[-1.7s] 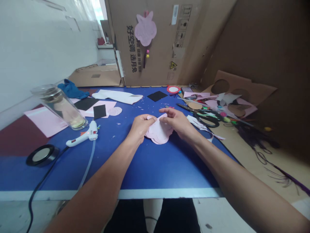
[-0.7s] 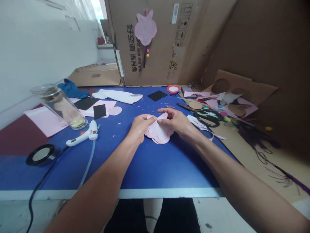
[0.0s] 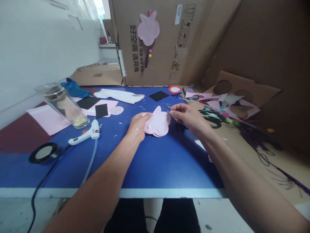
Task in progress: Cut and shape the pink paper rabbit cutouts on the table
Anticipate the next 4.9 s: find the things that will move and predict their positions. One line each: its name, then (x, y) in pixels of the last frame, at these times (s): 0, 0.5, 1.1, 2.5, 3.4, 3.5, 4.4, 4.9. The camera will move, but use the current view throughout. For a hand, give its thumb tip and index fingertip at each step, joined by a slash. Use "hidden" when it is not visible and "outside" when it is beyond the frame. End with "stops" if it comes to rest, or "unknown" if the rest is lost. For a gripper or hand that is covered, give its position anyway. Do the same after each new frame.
left hand: (154, 115)/(152, 115) (150, 112)/(148, 112) (154, 111)/(150, 113) (149, 111)/(146, 111) (153, 111)/(150, 112) (155, 112)/(153, 113) (154, 108)/(155, 106) (154, 108)/(154, 107)
right hand: (169, 113)/(171, 109) (163, 119)/(166, 118) (161, 120)/(166, 121) (162, 117)/(165, 116) (161, 115)/(161, 112) (162, 113)/(162, 112) (164, 110)/(167, 116) (165, 110)/(167, 115)

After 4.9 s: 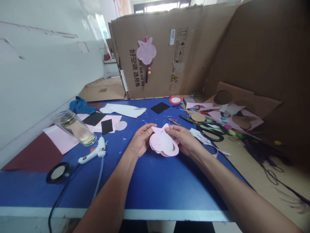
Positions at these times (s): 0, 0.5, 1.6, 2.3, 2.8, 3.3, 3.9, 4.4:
layered pink and white paper rabbit cutouts: (163, 141) (163, 140) (161, 141) (160, 143) (157, 144) (157, 144) (157, 141) (157, 141)
left hand: (154, 129)/(155, 126) (157, 130)/(156, 127) (156, 130)/(154, 133) (157, 131)/(156, 133) (157, 131)/(154, 134) (156, 130)/(154, 134) stops
right hand: (165, 129)/(167, 132) (165, 128)/(167, 130) (163, 131)/(164, 132) (163, 131)/(165, 132) (163, 135)/(160, 133) (163, 135)/(161, 132) (164, 131)/(166, 132) (164, 131)/(166, 132)

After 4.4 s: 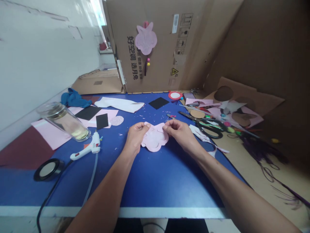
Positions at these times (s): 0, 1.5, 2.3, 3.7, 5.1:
left hand: (152, 124)/(149, 128) (156, 126)/(156, 131) (156, 128)/(154, 133) (156, 128)/(152, 134) (152, 127)/(150, 132)
right hand: (163, 127)/(165, 128) (162, 128)/(164, 131) (162, 128)/(164, 131) (160, 132)/(160, 133) (169, 125)/(171, 125)

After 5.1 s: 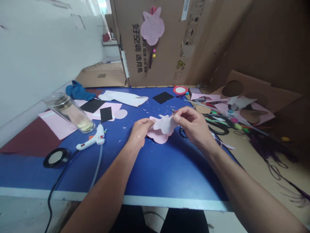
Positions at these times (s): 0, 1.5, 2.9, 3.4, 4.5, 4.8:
left hand: (156, 121)/(153, 125) (162, 122)/(158, 126) (162, 121)/(158, 127) (163, 122)/(159, 126) (166, 125)/(165, 122) (164, 124)/(163, 122)
right hand: (174, 117)/(176, 118) (168, 120)/(169, 122) (169, 121)/(170, 122) (169, 121)/(170, 122) (169, 121)/(171, 120) (168, 120)/(172, 118)

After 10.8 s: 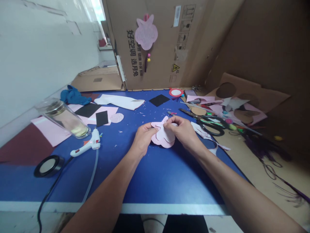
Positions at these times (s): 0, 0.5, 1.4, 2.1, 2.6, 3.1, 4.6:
right hand: (165, 125)/(167, 126) (164, 125)/(168, 124) (166, 123)/(167, 121) (165, 124)/(167, 126) (165, 125)/(167, 124) (164, 126)/(165, 118) (164, 127)/(163, 120)

